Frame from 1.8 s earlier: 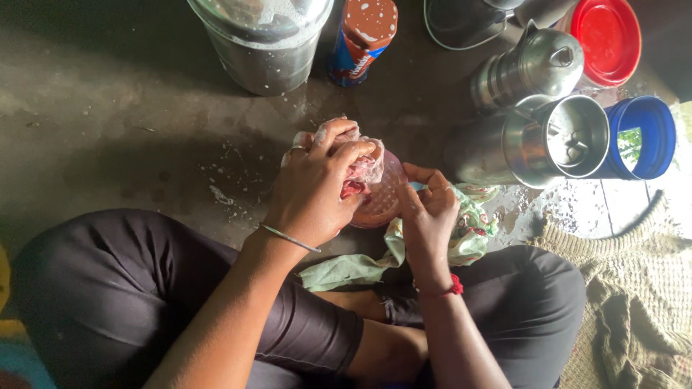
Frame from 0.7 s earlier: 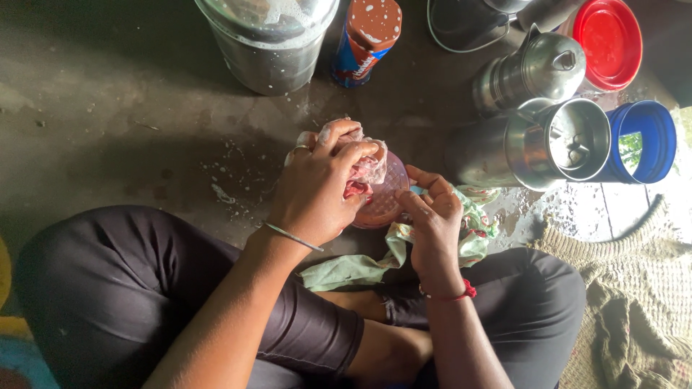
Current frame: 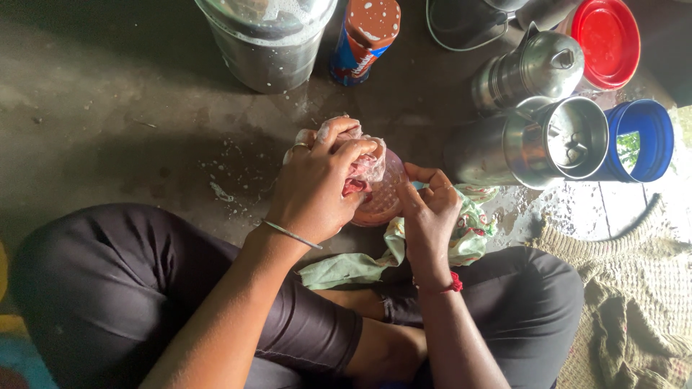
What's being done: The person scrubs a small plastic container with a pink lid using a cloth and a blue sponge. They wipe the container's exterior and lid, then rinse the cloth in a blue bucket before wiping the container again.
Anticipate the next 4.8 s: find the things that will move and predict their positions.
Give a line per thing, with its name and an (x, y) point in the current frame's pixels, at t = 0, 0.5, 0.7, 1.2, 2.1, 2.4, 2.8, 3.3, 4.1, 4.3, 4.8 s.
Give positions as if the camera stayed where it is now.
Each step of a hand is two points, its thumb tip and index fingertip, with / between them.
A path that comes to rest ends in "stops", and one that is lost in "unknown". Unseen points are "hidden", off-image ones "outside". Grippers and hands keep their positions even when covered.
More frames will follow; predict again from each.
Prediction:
small plastic container with pink lid: (379, 196) (380, 197) (379, 198) (381, 197) (379, 191) (379, 191) (379, 191) (379, 191) (363, 185) (338, 174) (345, 190)
red and pink cloth: (362, 162) (362, 164) (362, 164) (364, 165) (361, 165) (339, 142) (370, 152) (363, 147) (324, 141) (302, 112) (373, 216)
light green patterned cloth: (402, 242) (402, 242) (402, 242) (402, 242) (402, 242) (402, 242) (402, 242) (431, 221) (433, 215) stops
left hand: (360, 193)/(372, 148) (359, 193)/(371, 146) (358, 193)/(371, 147) (361, 193)/(373, 147) (356, 191)/(370, 147) (345, 148)/(339, 123) (390, 182)/(393, 170) (364, 153)/(372, 129) (323, 130)/(321, 125) (299, 106)/(301, 109) (379, 217)/(393, 182)
right hand: (402, 179)/(403, 171) (402, 187)/(402, 172) (401, 187)/(401, 172) (402, 189)/(401, 173) (428, 184)/(420, 182) (443, 192)/(438, 198) (394, 219)/(420, 175) (421, 214)/(445, 186) (360, 246)/(396, 168) (340, 246)/(378, 156) (321, 217)/(329, 171)

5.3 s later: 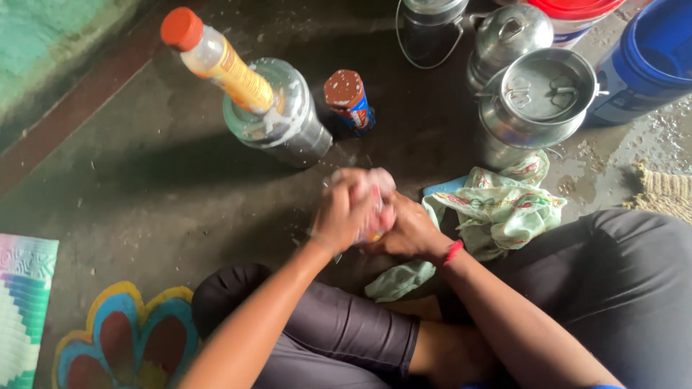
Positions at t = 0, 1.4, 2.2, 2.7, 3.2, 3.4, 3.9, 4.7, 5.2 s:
small plastic container with pink lid: hidden (374, 205) (349, 189) (339, 196) (338, 192) (340, 190) (342, 192) (389, 202) (386, 216)
red and pink cloth: (374, 201) (358, 211) (354, 203) (343, 212) (352, 213) (347, 213) (341, 187) (357, 218) (370, 238)
left hand: (368, 196)/(360, 182) (350, 167)/(358, 169) (333, 185)/(323, 173) (323, 174)/(319, 172) (335, 169)/(333, 172) (339, 165)/(333, 169) (340, 182)/(330, 180) (363, 199)/(360, 187) (370, 191)/(369, 192)
right hand: (366, 251)/(367, 197) (375, 232)/(368, 172) (344, 166)/(346, 166) (340, 171)/(341, 172) (343, 177)/(342, 173) (346, 173)/(345, 170) (342, 173)/(341, 171) (388, 231)/(402, 170) (399, 248)/(388, 188)

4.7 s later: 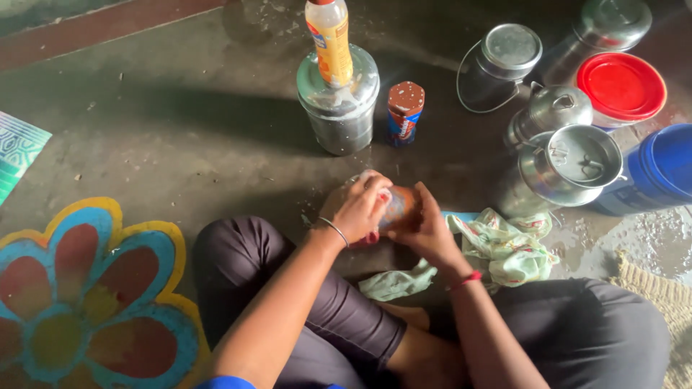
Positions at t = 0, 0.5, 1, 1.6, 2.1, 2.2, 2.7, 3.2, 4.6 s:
small plastic container with pink lid: (399, 209) (395, 219) (395, 212) (410, 196) (420, 189) (419, 187) (428, 189) (434, 191) (429, 181)
red and pink cloth: (373, 211) (369, 237) (372, 218) (378, 144) (376, 154) (381, 144) (380, 161) (428, 216) (417, 193)
left hand: (385, 195)/(384, 184) (383, 194)/(379, 196) (379, 173)/(370, 175) (362, 163)/(354, 137) (379, 157)/(385, 163) (377, 148)/(388, 146) (386, 175)/(392, 165) (432, 224)/(413, 200) (434, 211)/(427, 182)
right hand: (390, 234)/(416, 185) (396, 252)/(404, 195) (385, 240)/(412, 187) (413, 203)/(422, 176) (431, 201)/(424, 169) (434, 199)/(423, 169) (441, 201)/(423, 176) (452, 187)/(469, 151) (451, 178)/(459, 157)

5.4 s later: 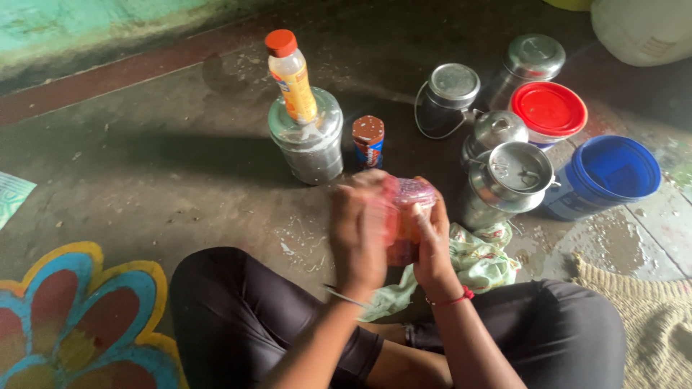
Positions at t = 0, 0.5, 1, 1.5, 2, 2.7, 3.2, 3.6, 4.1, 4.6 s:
small plastic container with pink lid: (407, 218) (415, 221) (433, 203) (417, 196) (390, 216) (414, 219) (427, 217) (392, 217) (421, 232) (411, 228)
red and pink cloth: (381, 200) (386, 183) (412, 209) (387, 164) (364, 167) (380, 187) (411, 200) (358, 193) (404, 211) (381, 196)
left hand: (364, 202)/(375, 188) (378, 171)/(389, 161) (423, 203)/(402, 165) (392, 172)/(390, 151) (347, 173)/(372, 171) (377, 180)/(391, 164) (402, 194)/(402, 174) (359, 186)/(374, 173) (401, 218)/(403, 190) (377, 199)/(386, 179)
right hand: (423, 204)/(415, 181) (453, 201)/(419, 179) (444, 198)/(430, 180) (420, 195)/(440, 170) (413, 210)/(416, 167) (451, 198)/(425, 174) (443, 194)/(429, 181) (433, 194)/(430, 173) (450, 197)/(412, 189) (453, 189)/(415, 189)

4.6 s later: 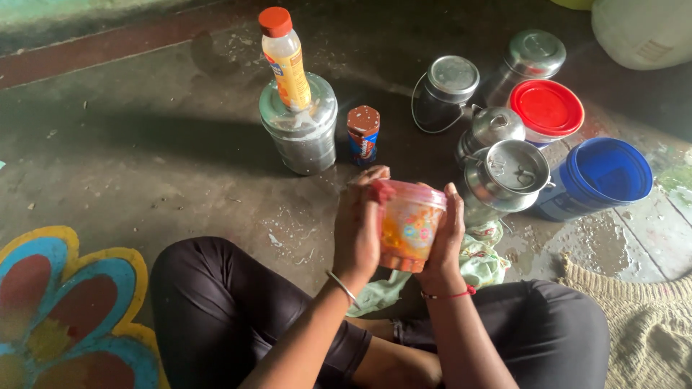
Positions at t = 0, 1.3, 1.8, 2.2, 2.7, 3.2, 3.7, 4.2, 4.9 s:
small plastic container with pink lid: (409, 226) (324, 226) (362, 214) (360, 209) (346, 234) (388, 205) (416, 212) (368, 244) (325, 206)
red and pink cloth: (379, 192) hidden hidden hidden (167, 271) (386, 257) (374, 195) (348, 201) (287, 180)
left hand: (376, 194)/(385, 175) (203, 359)/(192, 340) (225, 352)/(213, 341) (221, 326)/(210, 311) (178, 267)/(172, 271) (397, 266)/(389, 234) (363, 207)/(381, 198) (334, 197)/(353, 187) (298, 178)/(289, 170)
right hand: (453, 188)/(414, 185) (354, 198)/(332, 178) (282, 262)/(272, 246) (289, 254)/(279, 241) (335, 225)/(312, 215) (436, 201)/(381, 192) (473, 193)/(427, 176) (370, 247)/(385, 188) (318, 221)/(324, 177)

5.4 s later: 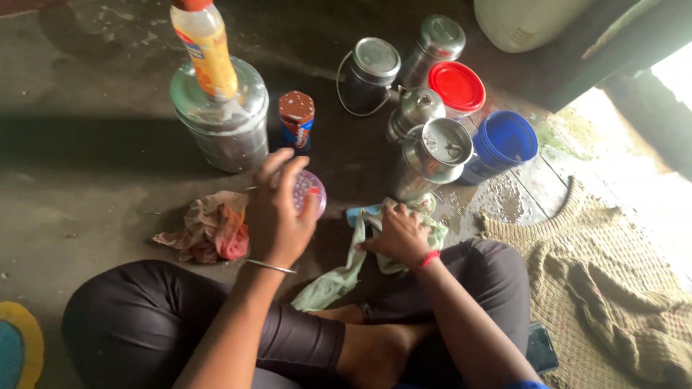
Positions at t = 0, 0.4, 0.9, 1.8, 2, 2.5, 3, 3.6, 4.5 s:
light green patterned cloth: (378, 244) (407, 224) (477, 113) (520, 117) (510, 124) (525, 127) (509, 144) (524, 132) (553, 107)
left hand: (312, 192)/(301, 162) (401, 237)/(390, 178) (459, 134)/(455, 119) (489, 148)/(493, 141) (482, 154)/(480, 146) (521, 123)/(507, 111) (480, 153)/(492, 142) (512, 119)/(506, 112) (545, 107)/(539, 103)
right hand: (360, 243)/(381, 201) (397, 215)/(391, 196) (553, 134)/(539, 124) (540, 166)/(527, 161) (539, 167)/(526, 161) (538, 167)/(523, 161) (535, 168)/(520, 162) (534, 167)/(520, 161) (563, 111)/(541, 96)

